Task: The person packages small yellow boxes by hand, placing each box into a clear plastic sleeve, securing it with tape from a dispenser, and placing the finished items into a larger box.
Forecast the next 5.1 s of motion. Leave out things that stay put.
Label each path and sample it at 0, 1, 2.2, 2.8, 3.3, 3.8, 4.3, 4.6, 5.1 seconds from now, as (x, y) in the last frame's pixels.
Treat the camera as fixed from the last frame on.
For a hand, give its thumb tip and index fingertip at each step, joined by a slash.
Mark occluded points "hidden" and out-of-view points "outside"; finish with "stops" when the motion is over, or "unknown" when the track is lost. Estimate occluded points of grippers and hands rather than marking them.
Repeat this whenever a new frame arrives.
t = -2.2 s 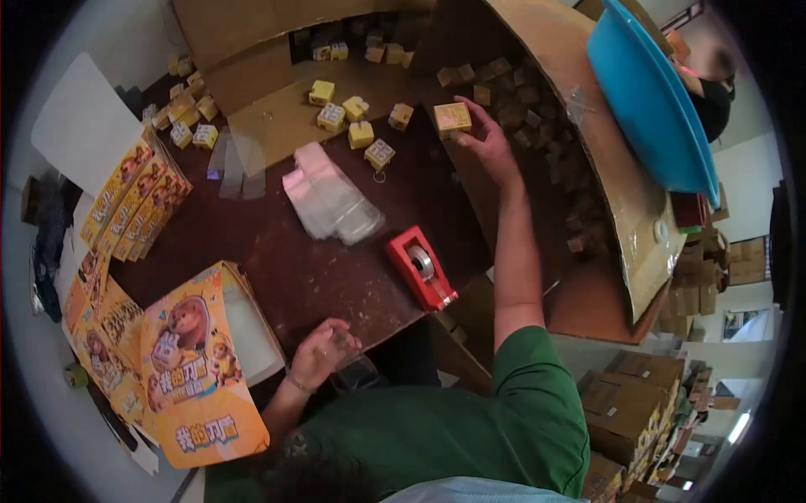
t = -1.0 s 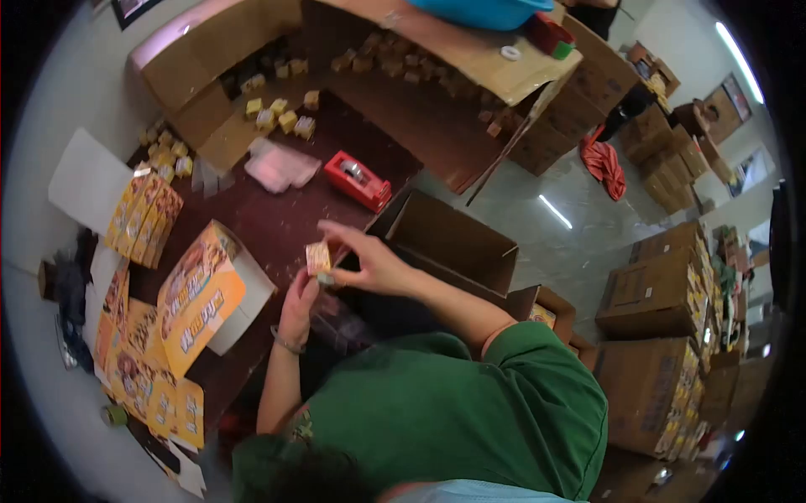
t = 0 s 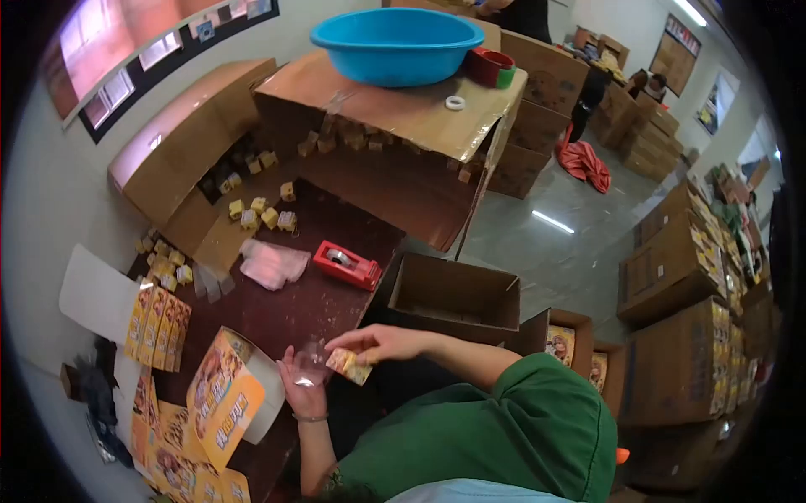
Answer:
small yellow printed box: (349, 366) (329, 361) (328, 356) (336, 382) (306, 328) (306, 331) (309, 342) (302, 334) hidden
clear plastic sleeve: (311, 365) (305, 364) (318, 366) (337, 368) (310, 329) (308, 329) (310, 340) (300, 330) (315, 343)
yellow keycap keychain toy: (287, 220) (287, 220) (287, 220) (287, 220) (285, 220) (286, 287) (308, 312) (311, 310) (299, 339)
left hand: (275, 364)/(292, 348) (289, 365)/(300, 359) (291, 363)/(302, 357) (329, 371)/(331, 353) (317, 334)/(292, 326) (318, 337)/(294, 329) (319, 344)/(298, 336) (287, 332)/(297, 325) (323, 344)/(301, 334)
right hand: (357, 365)/(327, 348) (339, 375)/(323, 342) (340, 361)/(329, 345) (351, 368)/(341, 373) (284, 234)/(288, 212) (301, 294)/(279, 287) (316, 323)/(300, 304) (314, 319)/(303, 305) (310, 344)/(286, 334)

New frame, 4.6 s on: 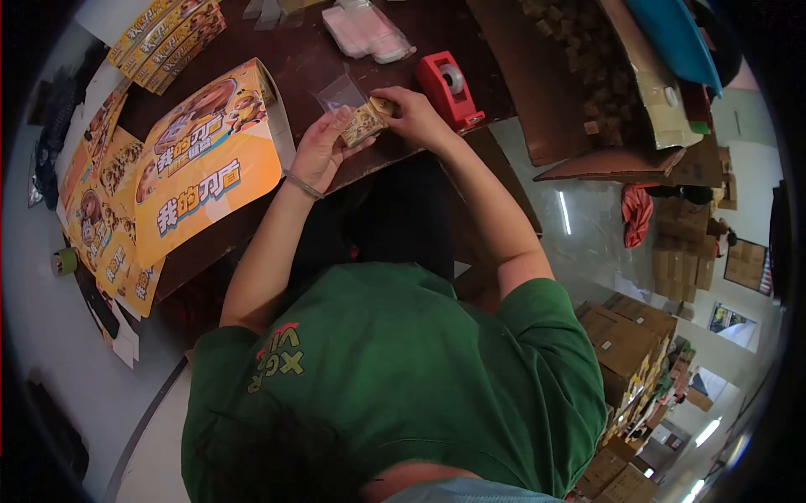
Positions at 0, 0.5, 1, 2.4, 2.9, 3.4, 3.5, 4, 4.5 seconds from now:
clear plastic sleeve: (354, 119) (362, 145) (357, 140) (353, 120) (353, 124) (354, 137) (347, 140) (355, 146) (351, 136)
yellow keycap keychain toy: (382, 107) (359, 132) (350, 131) (349, 112) (356, 113) (352, 131) (345, 133) (350, 137) (347, 128)
left hand: (344, 111)/(358, 112) (361, 150)/(345, 123) (360, 151)/(343, 121) (351, 129)/(324, 76) (338, 158)/(295, 93) (356, 153)/(344, 117) (352, 155)/(340, 117) (344, 156)/(345, 115) (355, 131)/(358, 116)
right hand: (375, 118)/(374, 94) (365, 146)/(344, 114) (370, 131)/(360, 111) (350, 134)/(334, 97) (357, 127)/(344, 93) (367, 117)/(358, 113) (363, 119)/(357, 113) (358, 123)/(356, 118) (357, 133)/(352, 114)

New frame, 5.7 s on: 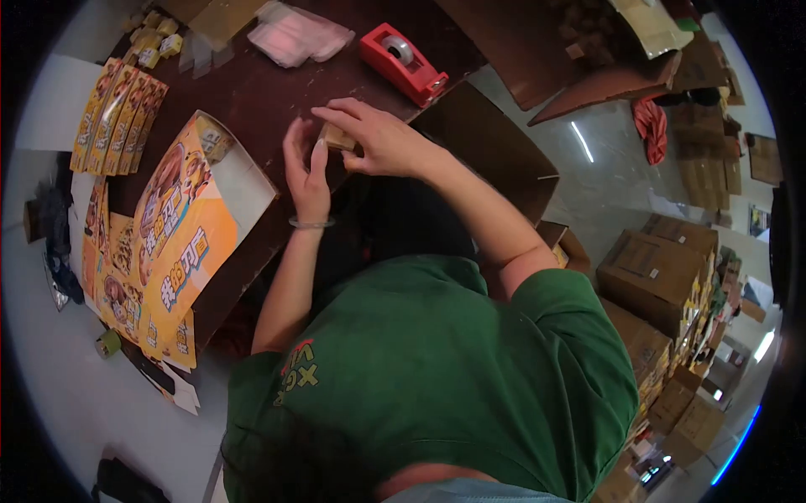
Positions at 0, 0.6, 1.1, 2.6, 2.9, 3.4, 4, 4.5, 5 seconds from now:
small yellow printed box: hidden (410, 112) (411, 109) (403, 95) (402, 95) (394, 94) hidden hidden hidden
clear plastic sleeve: (339, 140) (404, 101) (405, 100) (403, 97) (403, 97) (394, 97) (224, 182) (182, 201) hidden
yellow keycap keychain toy: (338, 136) (401, 94) (402, 93) hidden hidden hidden (221, 178) (179, 198) hidden
orange display box with lid: (199, 216) (199, 216) (199, 216) (199, 216) (199, 216) (199, 216) (166, 190) (181, 185) (194, 213)
left hand: (321, 143)/(298, 117) (409, 99)/(410, 78) (409, 94)/(408, 71) (405, 97)/(408, 71) (403, 99)/(406, 73) (400, 92)/(402, 77) (91, 236)/(89, 216) (138, 207)/(139, 195) (226, 263)/(210, 254)
right hand: (348, 154)/(321, 114) (429, 76)/(426, 79) (436, 103)/(432, 105) (438, 76)/(442, 73) (438, 107)/(432, 110) (403, 123)/(419, 96) (235, 196)/(208, 162) (207, 206)/(178, 195) (305, 13)/(319, 4)

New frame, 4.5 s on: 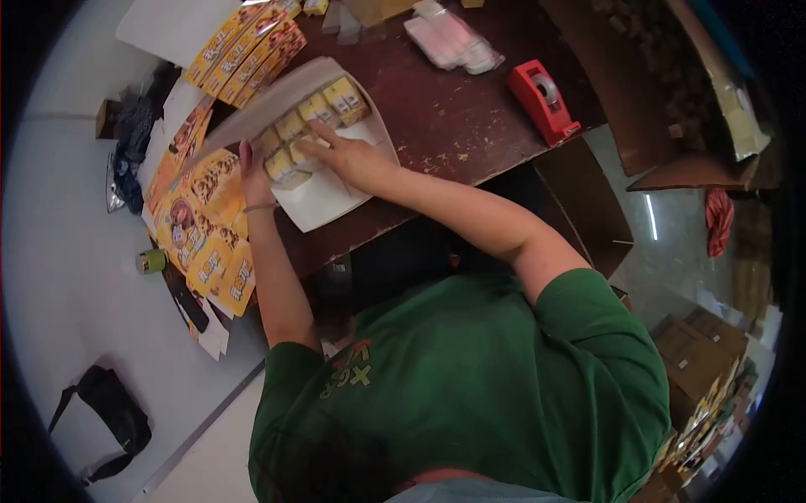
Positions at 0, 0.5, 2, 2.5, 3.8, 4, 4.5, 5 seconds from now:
orange display box with lid: (300, 138) (317, 166) stops
clear plastic sleeve: hidden (463, 25) hidden (482, 253) (481, 159) (471, 168) (486, 169) (542, 186)
small yellow printed box: hidden hidden hidden hidden hidden hidden (605, 24) (526, 115)
left hand: (249, 142)/(250, 132) (323, 228)/(307, 214) (466, 227)/(479, 224) (484, 252)/(479, 221) (455, 139)/(471, 142) (442, 134)/(458, 146) (458, 132)/(471, 136) (524, 124)/(526, 110)
right hand: (329, 167)/(304, 145) (465, 23)/(478, 19) (488, 231)/(473, 225) (493, 229)/(485, 219) (510, 132)/(511, 93) (572, 22)/(582, 10) (600, 26)/(607, 14) (536, 129)/(532, 95)

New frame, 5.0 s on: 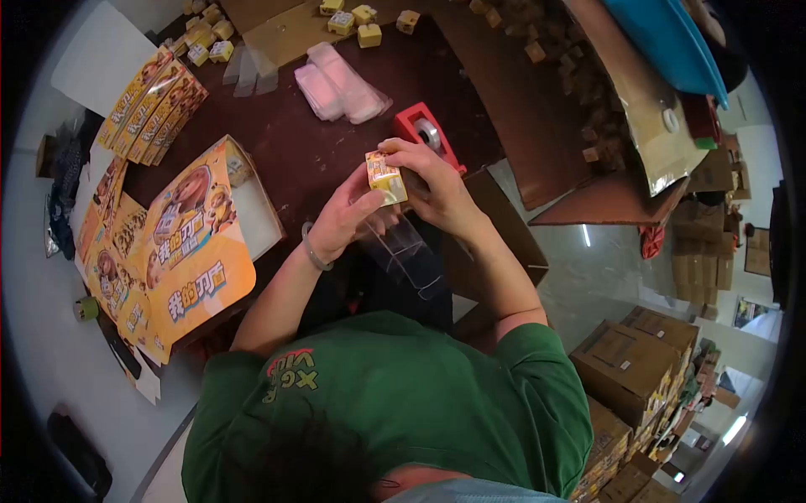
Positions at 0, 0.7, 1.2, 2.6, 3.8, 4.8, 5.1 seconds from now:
clear plastic sleeve: (403, 249) (341, 331) (348, 216) (335, 243) (348, 170) (344, 209) (335, 218)
small yellow printed box: (385, 177) (367, 264) (389, 242) (349, 238) (343, 169) (341, 209) hidden
yellow keycap keychain toy: (408, 21) (408, 21) (408, 21) (408, 21) (405, 20) (358, 170) (329, 217)
left hand: (377, 190)/(392, 168) (318, 251)/(399, 270) (289, 198)/(324, 184) (311, 223)/(322, 218) (352, 183)/(329, 158) (349, 225)/(334, 196) (348, 222)/(331, 192)
right hand: (400, 188)/(385, 158) (420, 252)/(335, 224) (395, 266)/(393, 204) (371, 250)/(364, 236) (402, 28)/(404, 7) (352, 184)/(352, 151) (339, 232)/(319, 200)

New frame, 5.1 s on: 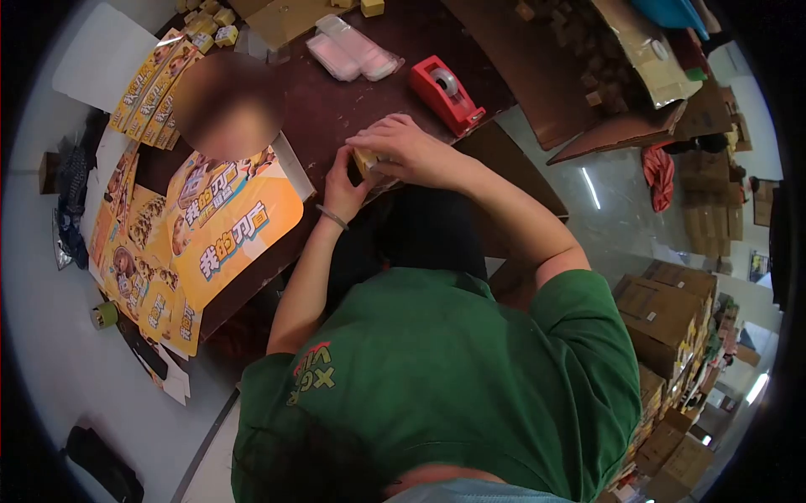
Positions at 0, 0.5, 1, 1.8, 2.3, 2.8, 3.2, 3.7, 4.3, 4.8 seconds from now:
clear plastic sleeve: (366, 163) (368, 158) (369, 160) (372, 157) (408, 147) (447, 129) (445, 129) (426, 129) (420, 128) (444, 128)
small yellow printed box: hidden hidden hidden hidden (412, 157) (450, 139) (450, 139) (436, 132) (417, 124) (444, 126)
yellow keycap keychain toy: (365, 156) (366, 154) (366, 156) (371, 154) (411, 139) (453, 122) (449, 123) (429, 125) hidden hidden
left hand: (378, 171)/(358, 143) (362, 151)/(364, 131) (364, 153)/(368, 139) (389, 172)/(357, 143) (414, 149)/(415, 123) (455, 132)/(458, 113) (451, 125)/(454, 107) (417, 113)/(424, 106) (418, 126)/(420, 105) (448, 125)/(455, 110)
right hand: (375, 172)/(352, 142) (372, 142)/(366, 135) (372, 151)/(365, 142) (358, 180)/(377, 139) (471, 108)/(475, 102) (473, 108)/(477, 107) (477, 125)/(473, 127) (437, 130)/(447, 120) (427, 148)/(433, 108) (483, 120)/(481, 123)

